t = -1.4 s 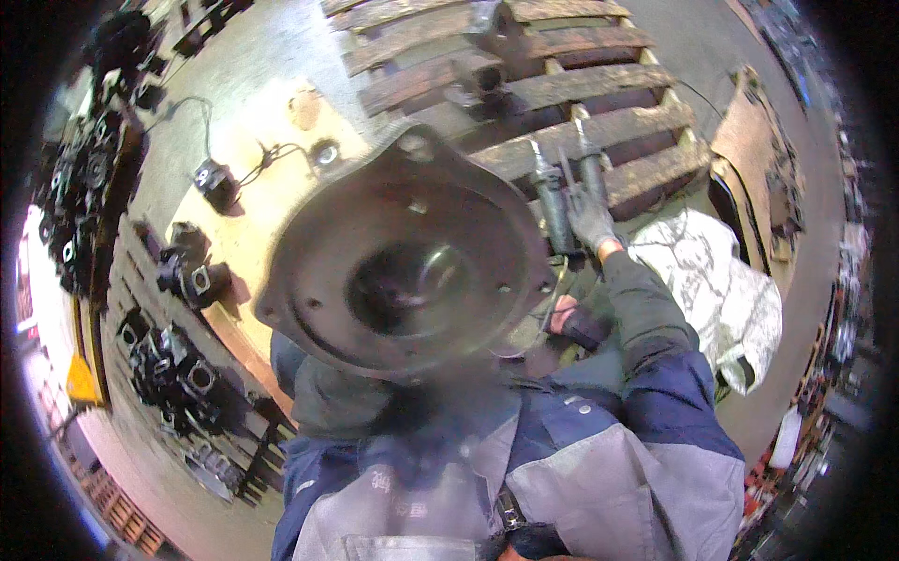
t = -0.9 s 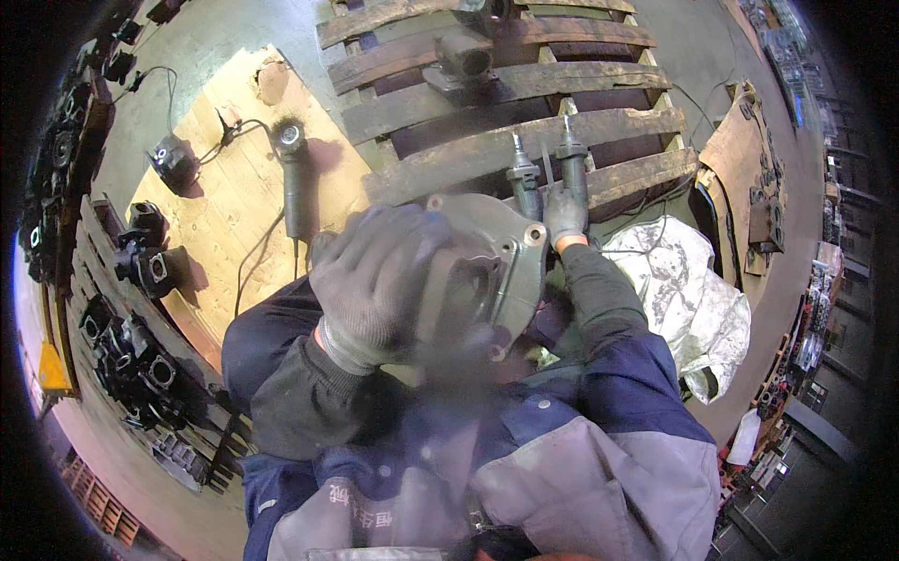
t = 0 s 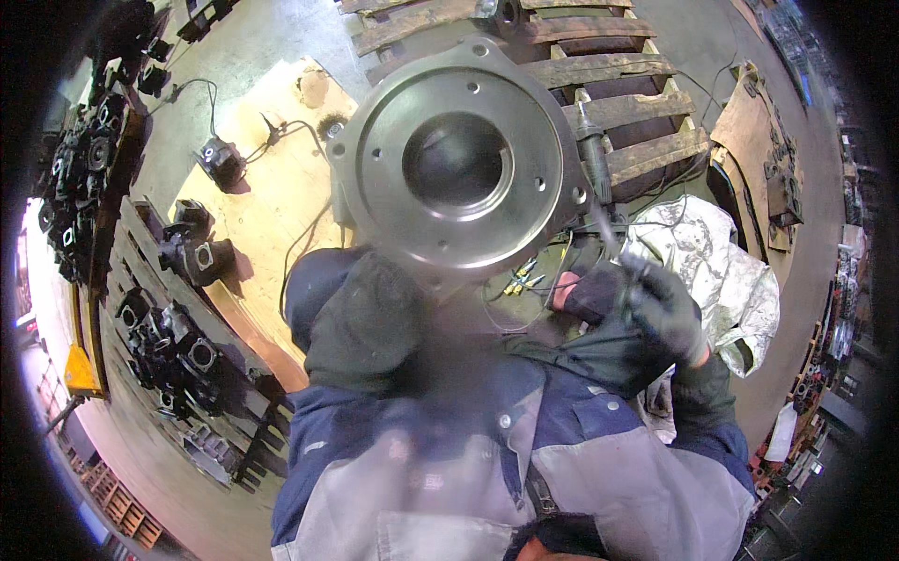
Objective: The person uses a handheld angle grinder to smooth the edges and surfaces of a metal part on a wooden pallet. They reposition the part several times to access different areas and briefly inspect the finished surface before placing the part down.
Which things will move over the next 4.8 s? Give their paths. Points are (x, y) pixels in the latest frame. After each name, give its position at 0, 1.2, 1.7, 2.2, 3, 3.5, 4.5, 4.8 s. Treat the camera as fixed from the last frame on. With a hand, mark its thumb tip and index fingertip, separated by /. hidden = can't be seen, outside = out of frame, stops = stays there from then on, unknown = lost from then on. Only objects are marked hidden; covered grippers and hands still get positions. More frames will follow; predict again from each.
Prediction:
flanged cast metal housing: (455, 165) (457, 229) (418, 204) (439, 193) (487, 208) (482, 212) (473, 200) (475, 205)
straight grinder with pointed bit: (594, 154) (594, 154) (594, 154) (594, 154) (594, 154) (594, 154) (603, 142) (578, 188)
straight grinder with cylindrical bit: (554, 178) (554, 178) (554, 178) (554, 178) (554, 178) (558, 171) (550, 153) (550, 153)
hand file with dark handle: (612, 248) hidden (535, 289) (628, 146) (626, 132) stops
left hand: (430, 168)/(435, 152) (418, 187)/(427, 169) (418, 181)/(427, 163) (445, 176)/(452, 157) (486, 203)/(487, 168) (481, 221)/(482, 172) (476, 204)/(468, 158) (486, 194)/(451, 151)
right hand: (629, 296)/(614, 254) (540, 346)/(528, 322) (553, 325)/(541, 305) (630, 172)/(631, 145) (497, 216)/(488, 200) (544, 209)/(571, 192) (609, 171)/(611, 165) (601, 214)/(597, 186)

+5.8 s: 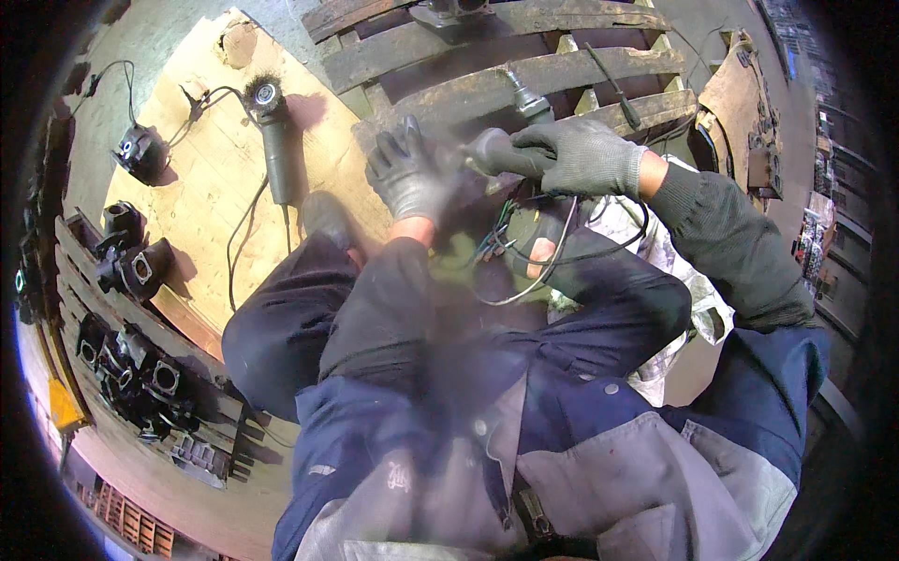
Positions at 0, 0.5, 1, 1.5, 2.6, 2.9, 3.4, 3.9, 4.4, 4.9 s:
flanged cast metal housing: (447, 171) (442, 165) (424, 162) (434, 167) stops
straight grinder with pointed bit: (517, 157) (499, 148) (536, 162) (562, 158) (508, 169) (495, 168) (522, 174) (547, 175) (517, 145) (500, 131)
left hand: (459, 159)/(408, 118) (450, 156)/(411, 119) (439, 152)/(354, 133) (443, 153)/(410, 138) (439, 171)/(412, 123) (443, 168)/(417, 129) (442, 169)/(418, 124) (397, 124)/(383, 125) (393, 129)/(404, 146) (395, 132)/(407, 148)
right hand: (530, 184)/(522, 141) (526, 171)/(508, 139) (563, 193)/(540, 148) (584, 180)/(569, 150) (526, 187)/(515, 165) (498, 191)/(503, 168) (555, 204)/(536, 160) (571, 207)/(562, 175) (552, 167)/(537, 141) (541, 157)/(512, 138)

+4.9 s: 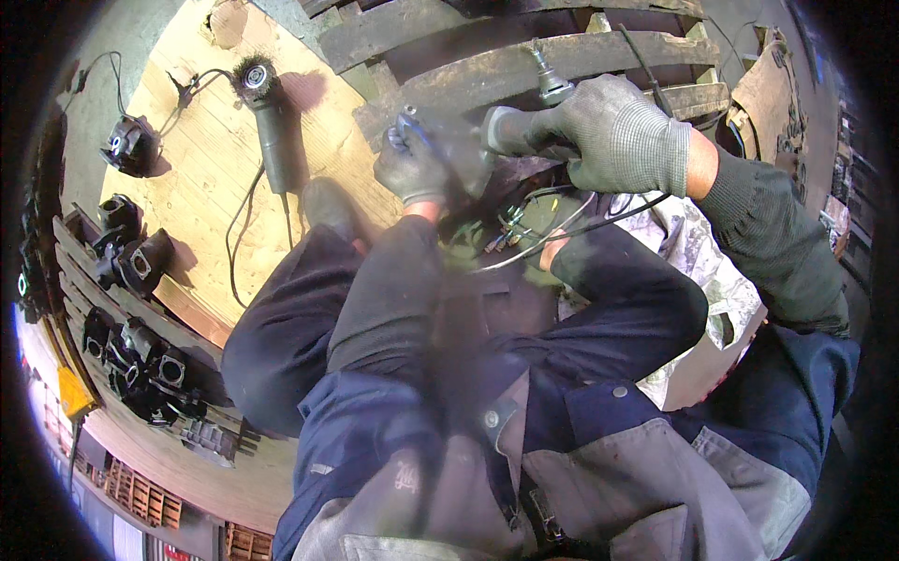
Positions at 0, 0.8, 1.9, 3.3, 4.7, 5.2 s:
flanged cast metal housing: (452, 151) (451, 159) (438, 142) (446, 143) (479, 221) (558, 334)
straight grinder with pointed bit: (525, 132) (564, 164) (513, 123) (561, 125) (615, 129) (606, 125)
left hand: (402, 116)/(417, 132) (443, 109)/(379, 98) (479, 171)/(411, 138) (469, 166)/(397, 136) (454, 198)/(480, 176) (560, 328)/(567, 268)
right hand: (571, 163)/(539, 138) (610, 225)/(602, 178) (524, 159)/(526, 134) (620, 170)/(596, 117) (616, 238)/(617, 175) (622, 379)/(621, 327)

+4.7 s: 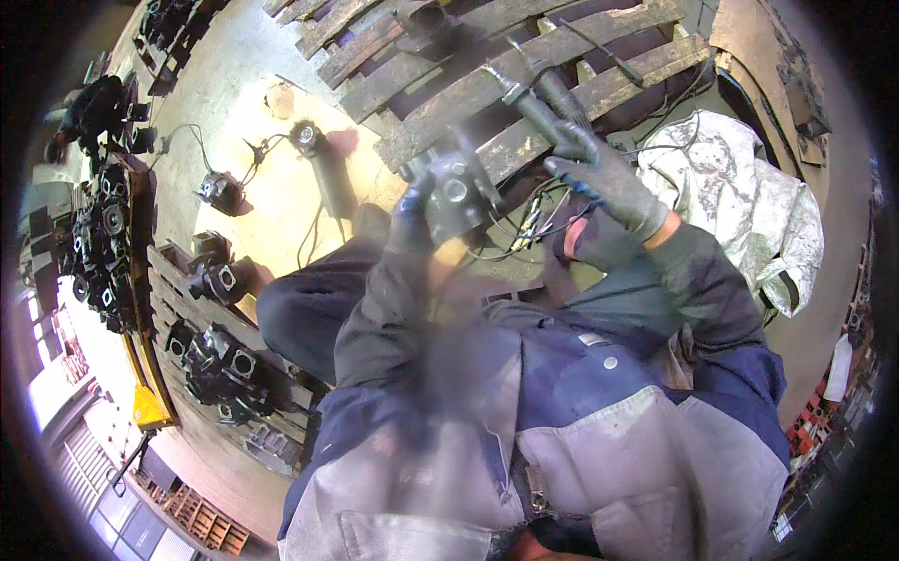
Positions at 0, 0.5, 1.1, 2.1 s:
flanged cast metal housing: (455, 194) (495, 243) (525, 251) outside
left hand: (423, 175)/(451, 163) (493, 235)/(505, 196) (530, 237)/(524, 188) (336, 144)/(342, 122)
right hand: (549, 166)/(548, 124) (560, 268)/(552, 224) (565, 268)/(560, 233) outside

